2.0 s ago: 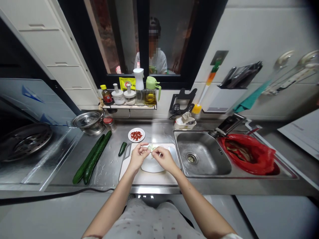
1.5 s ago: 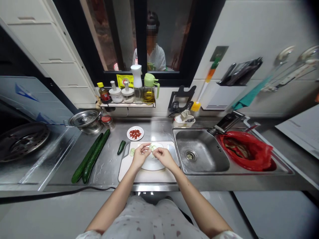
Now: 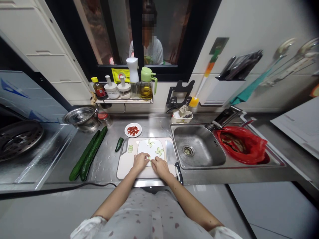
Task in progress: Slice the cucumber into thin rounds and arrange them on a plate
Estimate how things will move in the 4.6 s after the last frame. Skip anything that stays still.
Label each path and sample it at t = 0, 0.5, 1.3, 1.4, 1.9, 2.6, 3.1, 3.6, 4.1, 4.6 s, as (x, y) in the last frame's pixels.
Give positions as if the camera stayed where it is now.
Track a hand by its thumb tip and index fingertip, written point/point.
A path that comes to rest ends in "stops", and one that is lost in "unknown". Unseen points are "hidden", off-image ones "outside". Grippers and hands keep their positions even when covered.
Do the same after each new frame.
thin cucumber slice: hidden hidden hidden hidden hidden hidden (130, 149) (134, 148) (146, 141) (148, 144)
left hand: (149, 159)/(149, 156) (149, 159)/(150, 155) (150, 159)/(150, 156) (150, 159)/(151, 156) (149, 158)/(151, 156) (140, 154)/(141, 152) (130, 151)/(128, 150) (135, 147)/(133, 147) (147, 144)/(144, 139) (147, 140)/(149, 140)
right hand: (153, 163)/(152, 163) (152, 163)/(152, 163) (152, 163)/(152, 163) (153, 163)/(152, 163) (153, 163)/(150, 162) (153, 160)/(152, 160) (157, 158)/(155, 158) (157, 156)/(154, 155) (149, 143)/(147, 142) (151, 142)/(149, 143)

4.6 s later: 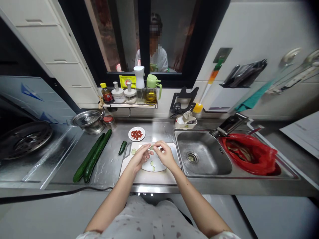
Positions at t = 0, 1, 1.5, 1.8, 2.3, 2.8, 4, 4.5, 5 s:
thin cucumber slice: (152, 148) (151, 149) (152, 149) (152, 158) (153, 164) stops
left hand: (150, 144)/(152, 144) (152, 148)/(149, 139) (152, 151)/(151, 147) (150, 159)/(150, 157) (150, 165)/(152, 164) (150, 165)/(151, 166) (152, 164)/(150, 164) stops
right hand: (154, 147)/(153, 147) (153, 149)/(154, 150) (153, 151)/(154, 152) (155, 158)/(154, 158) (155, 162)/(154, 163) (156, 163)/(154, 164) (159, 160)/(158, 160) (158, 165)/(157, 166) (158, 164)/(157, 165)

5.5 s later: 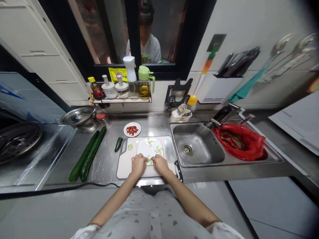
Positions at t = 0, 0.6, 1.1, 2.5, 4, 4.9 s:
thin cucumber slice: (130, 147) (130, 147) (130, 147) (144, 145) (143, 144) (141, 149)
left hand: (144, 161)/(148, 162) (140, 156)/(141, 153) (125, 149)/(125, 147) (144, 145)/(142, 140) (145, 144)/(141, 137) (140, 149)/(140, 143)
right hand: (155, 160)/(152, 161) (156, 156)/(154, 151) (170, 151)/(168, 147) (147, 144)/(145, 144) (146, 145)/(146, 148) (144, 150)/(142, 151)

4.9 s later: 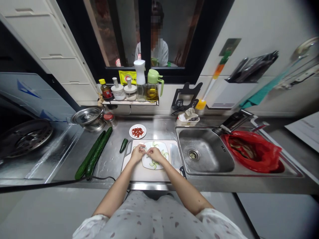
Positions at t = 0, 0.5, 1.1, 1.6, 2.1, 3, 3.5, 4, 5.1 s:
right hand: (148, 153)/(147, 154) (147, 153)/(147, 154) (147, 156)/(146, 155) (147, 156)/(147, 156) (146, 155)/(147, 155) (147, 155)/(147, 155) (148, 156)/(147, 156) (148, 156)/(147, 155) (153, 148)/(151, 147)

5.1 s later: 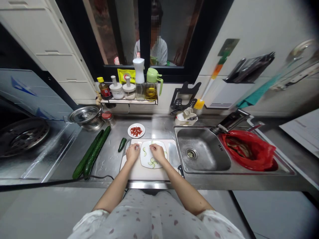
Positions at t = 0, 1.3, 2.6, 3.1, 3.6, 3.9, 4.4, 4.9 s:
thin cucumber slice: hidden (136, 145) (153, 148) (153, 147) (152, 150) stops
left hand: (139, 147)/(139, 146) (136, 146)/(134, 144) (151, 145)/(154, 149) (152, 149)/(153, 143) (151, 147)/(152, 152) (152, 150)/(151, 150) (153, 149)/(151, 149) (152, 148)/(150, 146)
right hand: (152, 147)/(149, 146) (167, 153)/(165, 153) (158, 149)/(155, 148) (156, 151)/(153, 149) (157, 152)/(152, 149) (156, 152)/(152, 149) (154, 150)/(154, 152) (152, 150)/(152, 152)

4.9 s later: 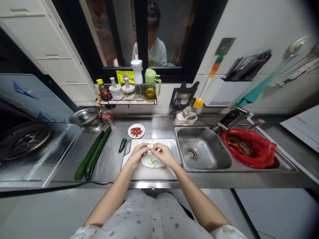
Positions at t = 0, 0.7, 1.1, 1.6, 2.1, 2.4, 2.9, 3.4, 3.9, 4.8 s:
left hand: (151, 148)/(150, 146) (145, 150)/(143, 148) stops

